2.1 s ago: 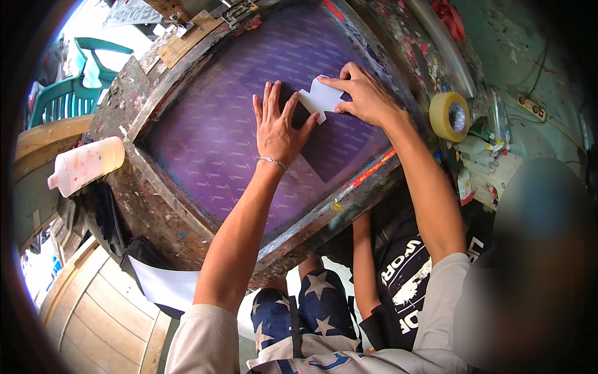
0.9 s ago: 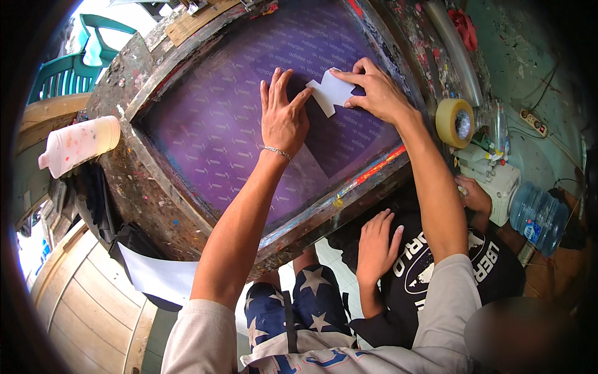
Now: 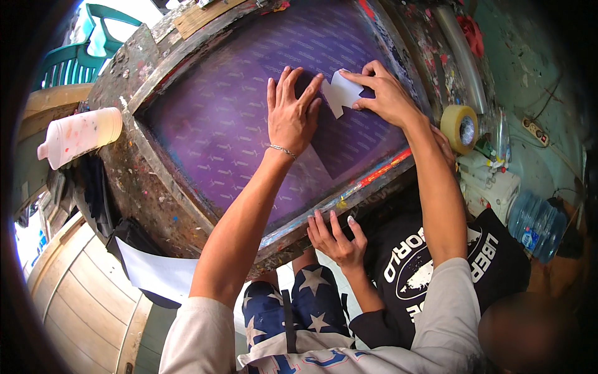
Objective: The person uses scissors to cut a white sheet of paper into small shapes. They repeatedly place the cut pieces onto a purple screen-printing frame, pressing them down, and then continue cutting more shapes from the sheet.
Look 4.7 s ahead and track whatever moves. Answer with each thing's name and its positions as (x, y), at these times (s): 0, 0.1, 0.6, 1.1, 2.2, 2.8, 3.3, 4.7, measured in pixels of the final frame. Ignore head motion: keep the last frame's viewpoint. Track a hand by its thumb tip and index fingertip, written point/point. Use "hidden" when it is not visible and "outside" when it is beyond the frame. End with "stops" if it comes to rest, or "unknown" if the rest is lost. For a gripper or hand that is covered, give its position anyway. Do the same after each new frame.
small white paper cutout: (340, 93) (339, 92) (342, 92) (340, 93) (197, 212) (200, 313) (215, 309) (225, 325)
metal scissors: hidden hidden hidden hidden hidden (233, 256) (244, 248) (243, 311)
left hand: (318, 98)/(321, 75) (322, 99)/(318, 72) (326, 101)/(316, 71) (324, 101)/(319, 80) (188, 206)/(185, 201) (189, 304)/(193, 301) (203, 298)/(209, 296) (217, 310)/(222, 310)
right hand: (357, 107)/(343, 73) (357, 107)/(343, 73) (358, 106)/(344, 73) (358, 107)/(344, 73) (191, 201)/(190, 193) (242, 267)/(242, 258) (246, 259)/(250, 248) (255, 332)/(254, 323)

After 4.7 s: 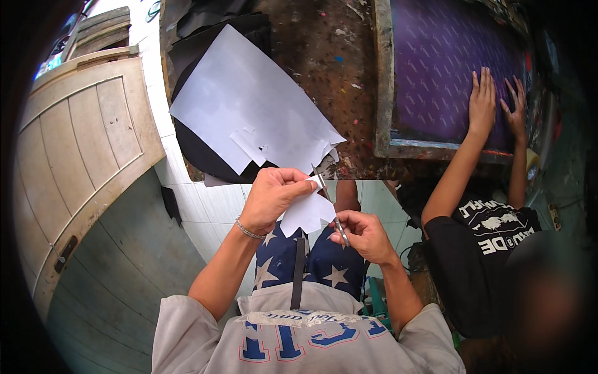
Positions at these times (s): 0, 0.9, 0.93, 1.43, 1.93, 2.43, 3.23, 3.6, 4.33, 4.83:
small white paper cutout: (307, 209) (303, 207) (304, 206) (290, 138) (327, 125) (375, 106) (480, 89) stops
metal scissors: (330, 204) (326, 200) (332, 205) (346, 108) (329, 95) hidden hidden hidden hidden hidden
left hand: (314, 183)/(316, 188) (305, 177)/(308, 180) (304, 176)/(307, 179) (261, 125)/(271, 122) (299, 104)/(309, 103) (354, 94)/(353, 94) (470, 101)/(480, 91) (464, 104)/(475, 91) (462, 104)/(476, 90) (461, 103)/(477, 96)
right hand: (331, 236)/(328, 226) (331, 226)/(330, 219) (332, 222)/(332, 215) (348, 123)/(357, 123) (331, 122)/(331, 124) (369, 142)/(368, 130) (483, 97)/(477, 97) (481, 97)/(475, 98) stops

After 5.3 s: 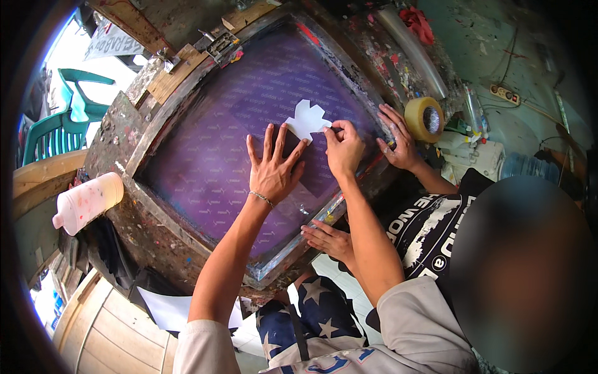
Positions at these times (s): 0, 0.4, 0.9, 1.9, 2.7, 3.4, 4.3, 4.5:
right hand: (325, 129)/(331, 126) (312, 134)/(305, 115) (309, 132)/(302, 113) (319, 122)/(302, 109) (316, 131)/(301, 107) (324, 126)/(302, 106) (309, 123)/(314, 105) (309, 120)/(325, 99)

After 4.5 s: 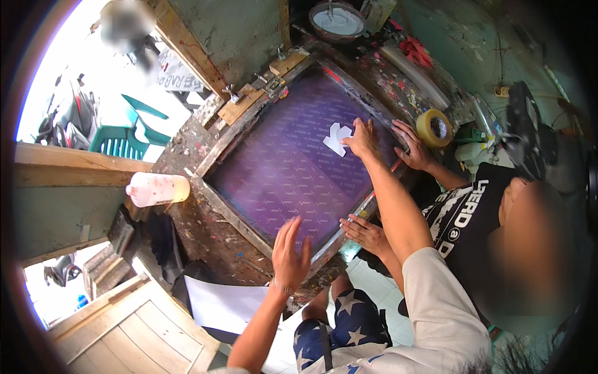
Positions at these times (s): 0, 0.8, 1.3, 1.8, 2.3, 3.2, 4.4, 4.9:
small white paper cutout: (337, 138) (317, 282) (316, 292) (318, 290) (344, 268) (395, 242) (344, 136) (345, 139)
left hand: (306, 238)/(299, 219) (291, 288)/(294, 282) (291, 293)/(296, 294) (294, 290)/(299, 291) (297, 306)/(303, 306) (314, 293)/(314, 290) (269, 190)/(261, 179) (325, 160)/(322, 146)
right hand: (343, 143)/(353, 126) (324, 283)/(322, 272) (320, 295)/(322, 283) (328, 289)/(327, 283) (354, 269)/(354, 264) (394, 241)/(392, 244) (356, 137)/(358, 136) (357, 139)/(359, 138)

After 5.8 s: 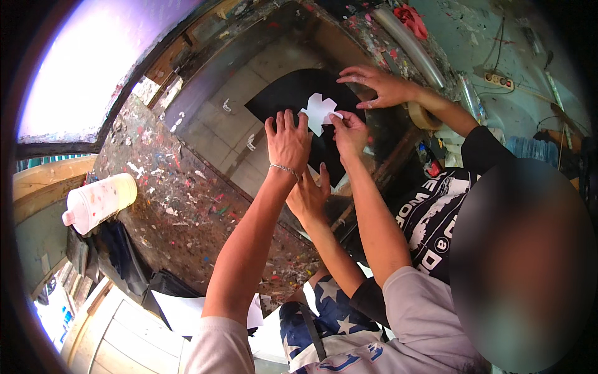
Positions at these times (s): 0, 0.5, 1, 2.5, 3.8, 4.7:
right hand: (331, 114)/(334, 113) (328, 116)/(330, 115) (331, 119)/(338, 114) (315, 121)/(309, 101) stops

